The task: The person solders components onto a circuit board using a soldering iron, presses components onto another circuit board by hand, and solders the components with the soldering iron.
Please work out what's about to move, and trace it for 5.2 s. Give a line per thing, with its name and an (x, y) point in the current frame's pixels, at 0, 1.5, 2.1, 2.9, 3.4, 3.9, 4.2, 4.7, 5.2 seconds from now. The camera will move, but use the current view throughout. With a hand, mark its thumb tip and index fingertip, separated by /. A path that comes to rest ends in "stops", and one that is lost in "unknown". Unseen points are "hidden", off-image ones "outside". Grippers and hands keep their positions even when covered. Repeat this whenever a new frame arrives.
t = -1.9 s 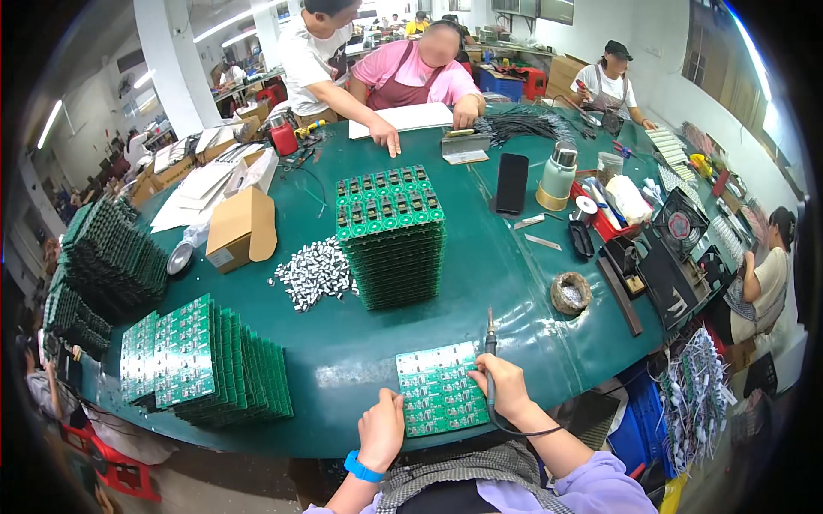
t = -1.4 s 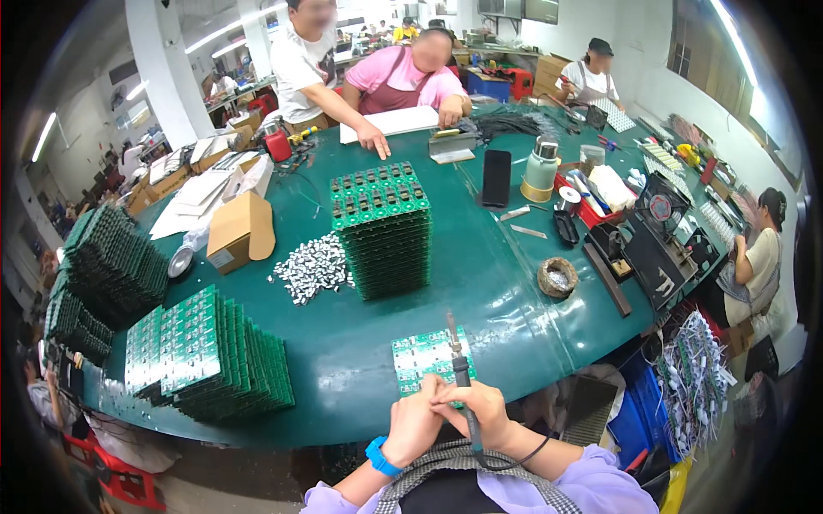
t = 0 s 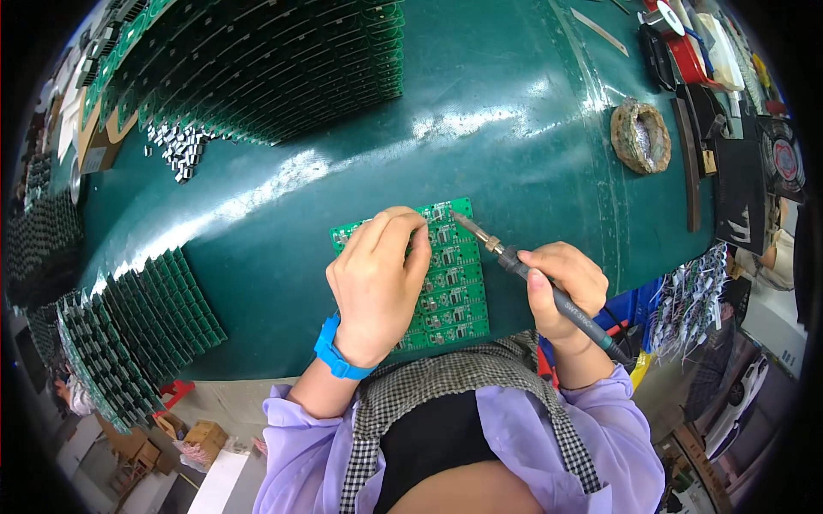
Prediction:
soldering iron: (525, 270) (517, 296) (511, 305) (513, 317) (520, 319) (522, 335) (516, 331) (528, 345) (515, 346)
short piece of solder wire: (430, 222) (437, 243) (441, 244) (441, 260) (430, 271) (436, 288) (443, 281) (440, 296) (446, 297)
left hand: (417, 230)/(416, 224) (423, 251)/(424, 241) (433, 253)/(434, 246) (435, 268)/(436, 262) (430, 274)/(431, 268) (436, 290)/(437, 283) (439, 288)/(440, 281) (437, 295)/(438, 291) (439, 302)/(443, 298)
right hand: (525, 271)/(524, 256) (519, 295)/(519, 282) (514, 303)/(514, 291) (518, 314)/(517, 304) (523, 318)/(522, 306) (527, 332)/(526, 321) (520, 328)/(519, 318) (533, 343)/(532, 333) (521, 345)/(517, 335)

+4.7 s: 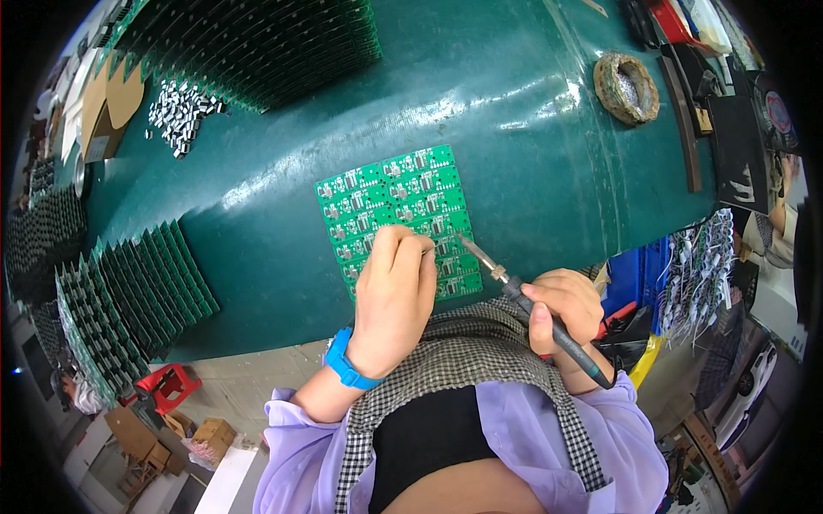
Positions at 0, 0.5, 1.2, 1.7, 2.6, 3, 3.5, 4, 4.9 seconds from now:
soldering iron: (525, 301) (511, 303) (517, 311) (515, 321) (522, 334) (515, 336) (520, 344) (469, 255) (434, 245)
short piece of solder wire: (428, 252) (435, 253) (429, 265) (435, 273) (441, 280) (446, 282) (441, 291) (414, 256) (363, 189)
left hand: (426, 252)/(426, 245) (429, 260)/(432, 253) (427, 269)/(428, 264) (430, 276)/(430, 270) (431, 284)/(431, 281) (437, 290)/(437, 285) (427, 298)/(427, 298) (300, 191)/(294, 188) (355, 198)/(353, 192)
right hand: (530, 299)/(528, 287) (517, 302)/(513, 291) (521, 309)/(519, 297) (521, 317)/(519, 306) (526, 332)/(524, 320) (519, 333)/(515, 322) (524, 343)/(520, 333) (466, 271)/(471, 240) (435, 248)/(432, 225)

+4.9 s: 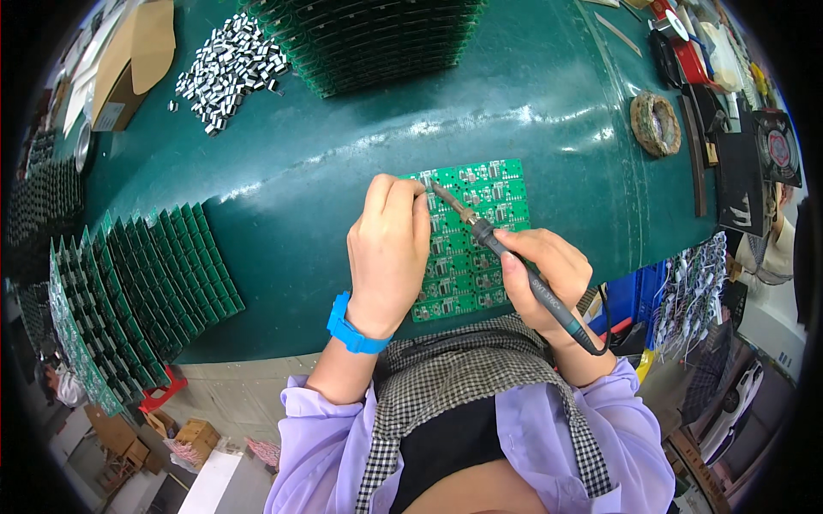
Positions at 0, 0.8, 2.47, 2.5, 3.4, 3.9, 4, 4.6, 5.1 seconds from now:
soldering iron: (502, 251) (505, 267) (508, 307) (508, 308) (509, 325) (516, 335) (514, 330) (512, 339) (507, 340)
short piece of solder wire: (426, 190) (422, 212) (430, 246) (430, 246) (434, 266) (427, 283) (425, 285) (429, 285) (436, 284)
left hand: (416, 199)/(415, 192) (417, 218)/(414, 210) (420, 254)/(422, 249) (420, 254)/(422, 249) (425, 272)/(427, 268) (422, 282)/(420, 280) (423, 284)/(420, 281) (423, 287)/(422, 283) (432, 288)/(430, 284)
right hand: (502, 254)/(503, 231) (507, 267)/(505, 252) (514, 306)/(511, 292) (514, 306)/(510, 292) (515, 324)/(510, 311) (524, 336)/(521, 325) (519, 328)/(517, 316) (519, 339)/(516, 326) (514, 341)/(511, 329)

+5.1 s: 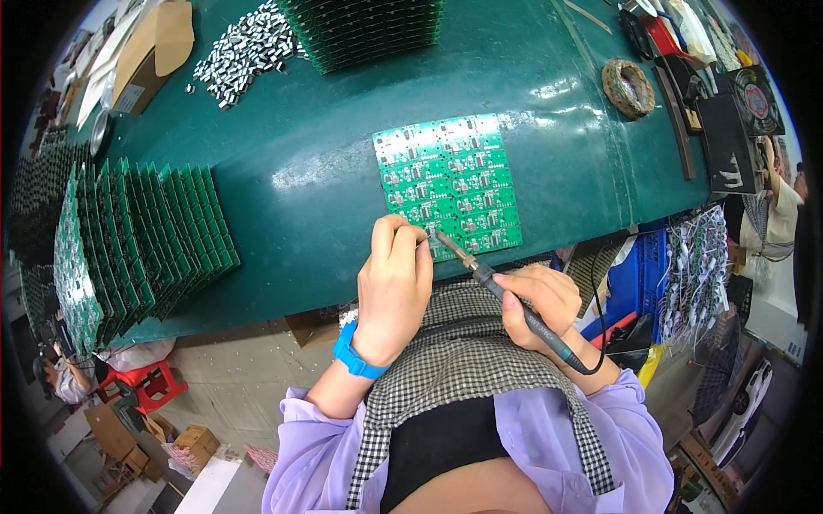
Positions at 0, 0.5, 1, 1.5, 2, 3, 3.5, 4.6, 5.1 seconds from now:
soldering iron: (499, 290) (508, 305) (500, 310) (558, 235) (614, 240) (728, 164) (688, 82) hidden hidden
green circuit board panel: (447, 188) (447, 188) (447, 188) (447, 188) (322, 199) (307, 179) stops
short piece of solder wire: (426, 239) (420, 259) (432, 256) hidden hidden hidden hidden hidden hidden
left hand: (422, 245)/(419, 238) (418, 260)/(415, 254) (427, 263)/(426, 257) (401, 249)/(382, 227) (267, 324)/(245, 267) (272, 250)/(254, 234) (273, 294)/(272, 292) (465, 377)/(496, 341) (141, 339)/(143, 313)
right hand: (507, 292)/(502, 276) (516, 306)/(512, 291) (507, 310)/(502, 296) (541, 249)/(553, 217) (579, 277)/(582, 234) (743, 169)/(731, 161) (688, 72)/(680, 72) (686, 303)/(680, 302) (266, 131)/(277, 144)

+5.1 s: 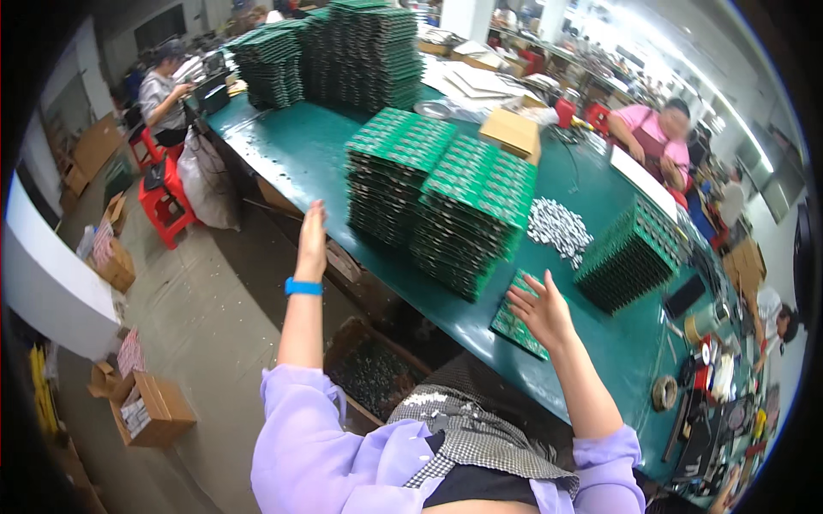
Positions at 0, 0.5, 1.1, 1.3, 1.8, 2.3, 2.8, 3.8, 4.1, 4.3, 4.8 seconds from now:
green circuit board panel: (521, 319) (521, 319) (521, 319) (521, 319) (521, 319) (521, 319) (521, 319) (521, 319) (521, 319) (479, 256) (458, 243)
double stack of green circuit boards: (437, 199) (443, 201) (442, 199) (428, 188) (380, 160) (356, 157) (365, 144) stops
left hand: (307, 206)/(315, 201) (344, 196)/(354, 204) (344, 196)/(351, 201) (329, 187)/(340, 192) (301, 156)/(313, 156) (282, 154)/(296, 156) (438, 319)/(436, 291) (450, 169)/(438, 154) (447, 189)/(443, 174) (476, 250)/(473, 219) (457, 261)/(447, 228)
right hand: (548, 272)/(522, 277) (502, 235)/(488, 230) (476, 227)/(463, 221) (471, 226)/(460, 219) (422, 197)/(427, 202) (423, 189)/(409, 195) (566, 329)/(575, 320) (501, 286)/(497, 281) (579, 408)/(575, 396) (559, 486)/(525, 476) (605, 505)/(601, 491)

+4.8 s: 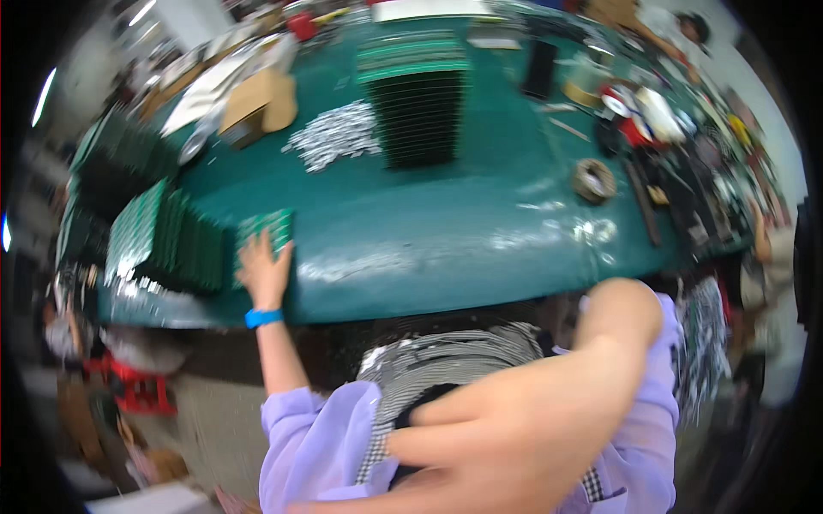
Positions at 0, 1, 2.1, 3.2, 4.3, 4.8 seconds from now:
green circuit board panel: (411, 54) (407, 55) (522, 247) (452, 277) (461, 271) (459, 286)
left hand: (291, 246)/(265, 229) (328, 174)/(334, 163) (428, 302)/(426, 265) (399, 286)/(397, 271) (407, 285)/(412, 273) (416, 285)/(416, 259)
right hand: (430, 506)/(358, 513) (447, 87)/(446, 85) (545, 258)/(549, 249) (493, 264)/(492, 257) (499, 264)/(497, 255) (497, 274)/(493, 266)

